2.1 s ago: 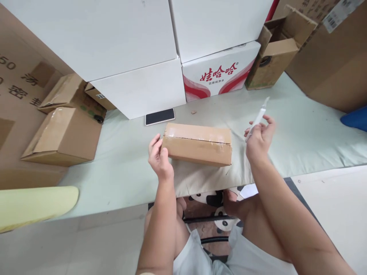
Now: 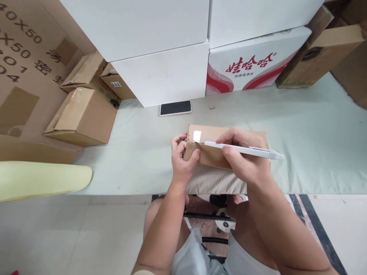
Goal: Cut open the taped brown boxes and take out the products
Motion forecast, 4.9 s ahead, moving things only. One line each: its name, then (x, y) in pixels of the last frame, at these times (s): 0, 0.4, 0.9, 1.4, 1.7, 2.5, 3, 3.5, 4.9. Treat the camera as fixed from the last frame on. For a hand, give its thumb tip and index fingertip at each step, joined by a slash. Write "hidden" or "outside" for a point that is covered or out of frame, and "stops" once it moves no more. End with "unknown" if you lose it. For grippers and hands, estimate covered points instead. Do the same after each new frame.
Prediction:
brown cardboard box: (224, 147) (222, 148) (227, 146) (228, 147) (229, 153) (229, 153) (230, 156) (224, 158) (224, 155)
white utility knife: (242, 150) (280, 152) (292, 142) (265, 140) stops
tall yellow COME ON product box: hidden hidden hidden (217, 149) (217, 149) (217, 149) (235, 149) (229, 145) (221, 146)
left hand: (199, 148)/(192, 154) (199, 148)/(189, 155) (197, 144)/(188, 153) (198, 151)/(198, 145) (185, 155)/(194, 149) (214, 141)/(209, 149) (239, 162)/(237, 163) (236, 158)/(232, 161) (213, 149)/(220, 152)
right hand: (226, 149)/(221, 151) (259, 148)/(251, 145) (283, 141)/(286, 133) (269, 148)/(264, 149) (267, 162)/(240, 150) (255, 184)/(263, 132) (246, 177)/(262, 133) (238, 178)/(251, 136) (238, 180)/(256, 138)

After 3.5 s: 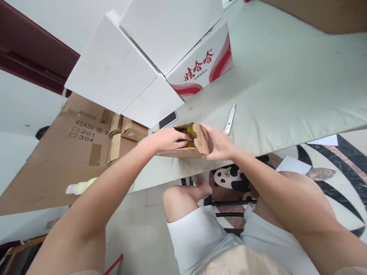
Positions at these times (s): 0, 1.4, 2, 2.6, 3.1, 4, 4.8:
tall yellow COME ON product box: (190, 135) (188, 137) (176, 138) (180, 137) stops
left hand: (186, 143)/(192, 145) (171, 142)/(184, 142) (156, 142)/(164, 141) (184, 139)/(168, 143) (187, 138)/(170, 144) (178, 146)/(168, 144) unknown

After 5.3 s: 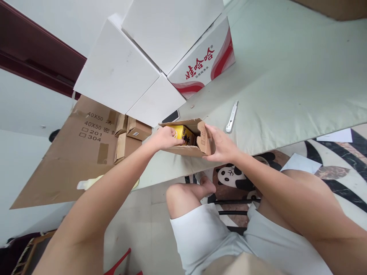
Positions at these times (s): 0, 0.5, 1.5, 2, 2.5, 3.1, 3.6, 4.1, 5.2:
brown cardboard box: (185, 141) (197, 126) (224, 92) (224, 92) (224, 92) (224, 92) (224, 92) (224, 92) hidden
tall yellow COME ON product box: (183, 135) (137, 111) (188, 158) (164, 137) (146, 119) (229, 167) (243, 59) (217, 48) (168, 79)
left hand: (184, 144)/(170, 139) (125, 121)/(114, 117) (171, 150)/(172, 139) (167, 149)/(167, 131) (148, 117)/(156, 115) (175, 139)/(183, 141) (176, 134)/(183, 137) (176, 130)/(182, 135) (164, 138)/(169, 141)
right hand: (202, 158)/(202, 124) (206, 144)/(213, 112) (201, 170)/(195, 140) (177, 146)/(185, 123) (158, 115)/(163, 110) outside (284, 53)/(293, 52) (243, 52)/(256, 35) unknown

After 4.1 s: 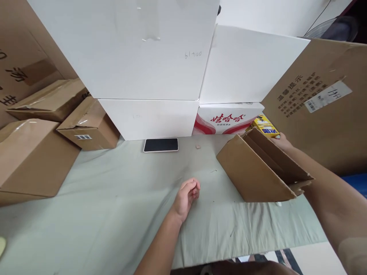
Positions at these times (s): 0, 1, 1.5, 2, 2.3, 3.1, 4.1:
brown cardboard box: (261, 167) hidden hidden hidden (296, 149) (274, 131) (262, 116)
tall yellow COME ON product box: (265, 127) (272, 139) (272, 139) (272, 139) (272, 139) hidden hidden
left hand: (197, 182)/(197, 190) (180, 193)/(180, 198) (187, 185)/(187, 190) (190, 186)/(189, 195) (194, 187)/(192, 199) (194, 184)/(194, 194) (193, 183)/(186, 193)

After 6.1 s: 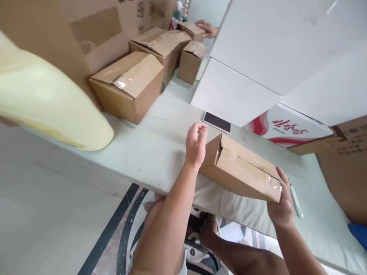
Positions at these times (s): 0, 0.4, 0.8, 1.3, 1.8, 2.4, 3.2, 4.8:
white utility knife: (295, 200) (295, 200) (296, 193) (304, 188) (330, 209) (366, 230) (354, 228) (318, 189)
brown cardboard box with small white label: (241, 168) (275, 172) (295, 178) (329, 200) (320, 198) (322, 200) (327, 203) (307, 202)
left hand: (207, 130)/(208, 134) (256, 157)/(256, 145) (261, 159)/(257, 149) (270, 180)/(270, 163) (267, 178)/(267, 166) (282, 188)/(266, 168) (283, 189)/(266, 169) (287, 166)/(265, 164)
right hand: (278, 193)/(270, 170) (303, 197)/(293, 176) (280, 185)/(283, 183) (302, 190)/(304, 187) (331, 205)/(327, 200) (329, 205)/(318, 202) (315, 204)/(318, 210) (330, 202)/(318, 202)

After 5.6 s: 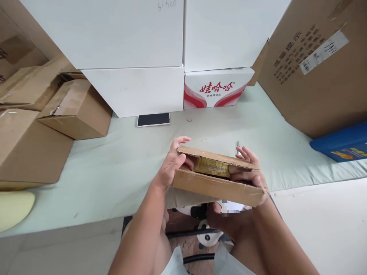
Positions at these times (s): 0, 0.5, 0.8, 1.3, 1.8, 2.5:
brown cardboard box with small white label: (218, 177) (217, 173) (216, 172) (211, 184) (218, 185) (260, 141)
flat yellow snack box: (213, 167) (213, 167) (213, 167) (213, 167) (207, 173) (195, 176)
left hand: (185, 155)/(191, 172) (169, 153)/(184, 166) (167, 151)/(177, 164) (203, 173)/(203, 176) (198, 175)/(201, 169) (196, 189)/(175, 177)
right hand: (255, 177)/(230, 181) (264, 182)/(241, 182) (236, 189)/(239, 175) (238, 201)/(229, 195) (221, 212)/(240, 187) (246, 162)/(276, 150)

